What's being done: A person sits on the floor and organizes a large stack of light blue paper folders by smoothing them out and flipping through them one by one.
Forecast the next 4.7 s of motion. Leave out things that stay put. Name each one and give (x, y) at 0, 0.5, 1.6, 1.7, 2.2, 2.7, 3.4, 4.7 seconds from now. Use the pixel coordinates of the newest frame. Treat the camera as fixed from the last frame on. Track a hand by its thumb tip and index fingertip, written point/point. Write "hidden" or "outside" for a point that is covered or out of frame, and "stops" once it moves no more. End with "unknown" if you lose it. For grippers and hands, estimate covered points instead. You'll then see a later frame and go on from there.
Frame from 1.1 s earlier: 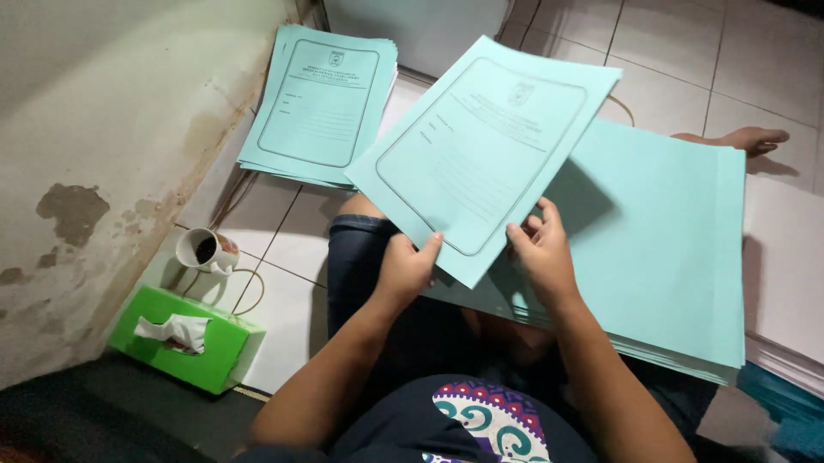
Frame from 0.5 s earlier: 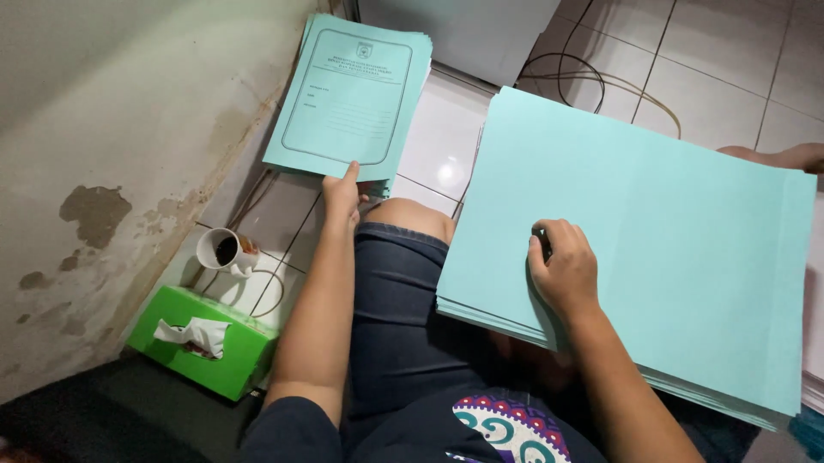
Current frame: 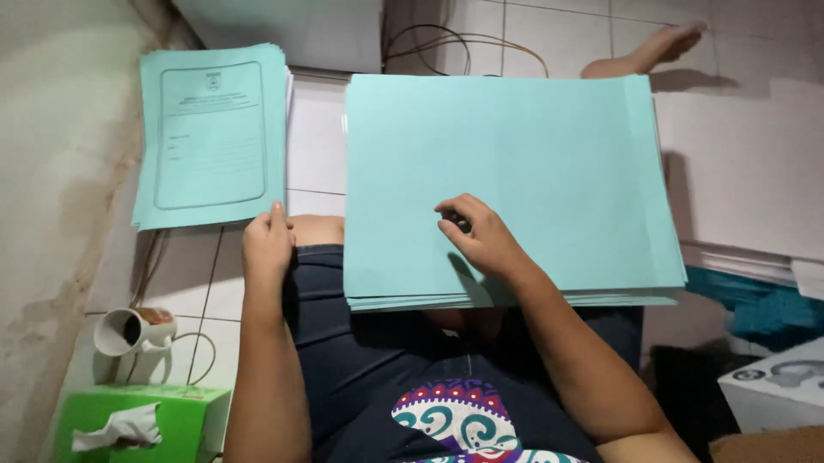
plain light blue folder sheet: (505, 184) (506, 189) (492, 195) (492, 194) (497, 195) (462, 199) (413, 208) (399, 199)
large stack of light blue sheets: (505, 192) (479, 198) stops
left hand: (277, 202)/(293, 229) (381, 224)/(351, 210) (356, 239)/(319, 226) (339, 233)/(321, 226) (332, 233)/(317, 233) (264, 245)/(251, 235) (529, 195)/(538, 155) (501, 179)/(495, 143)
right hand: (442, 225)/(437, 213) (620, 211)/(643, 216) (600, 238)/(626, 214) (600, 238)/(627, 212) (596, 231)/(612, 216) (571, 241)/(596, 216) (511, 260)/(520, 236) (502, 149)/(500, 119)

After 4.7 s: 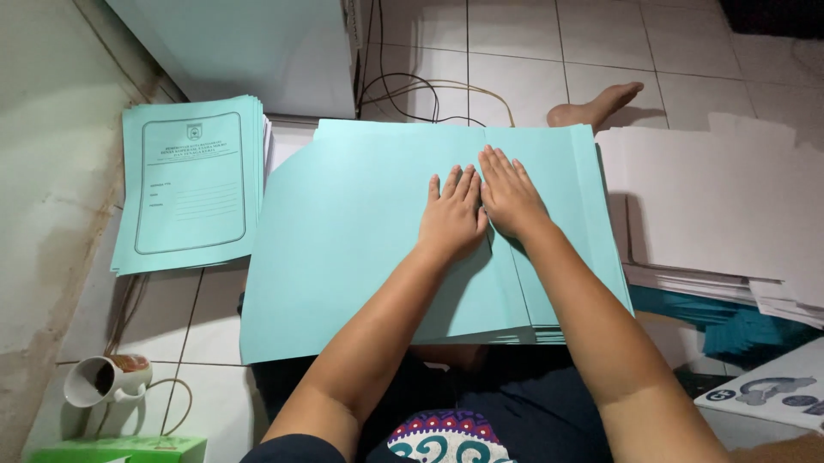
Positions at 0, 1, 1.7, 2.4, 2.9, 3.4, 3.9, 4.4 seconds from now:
plain light blue folder sheet: (384, 234) (378, 234) (377, 233) (377, 233) (380, 233) (472, 223) (476, 240) (472, 230)
left hand: (484, 213)/(477, 178) (480, 209)/(472, 174) (492, 160)/(488, 133) (494, 269)/(499, 234) (485, 259)/(496, 232) (441, 237)/(453, 228) (390, 255)/(376, 240) (362, 253)/(332, 218)
right hand: (483, 184)/(481, 155) (474, 162)/(472, 134) (497, 274)/(500, 238) (500, 282)/(513, 250) (507, 273)/(520, 246) (634, 248)/(633, 220) (495, 275)/(493, 253) (463, 283)/(473, 244)

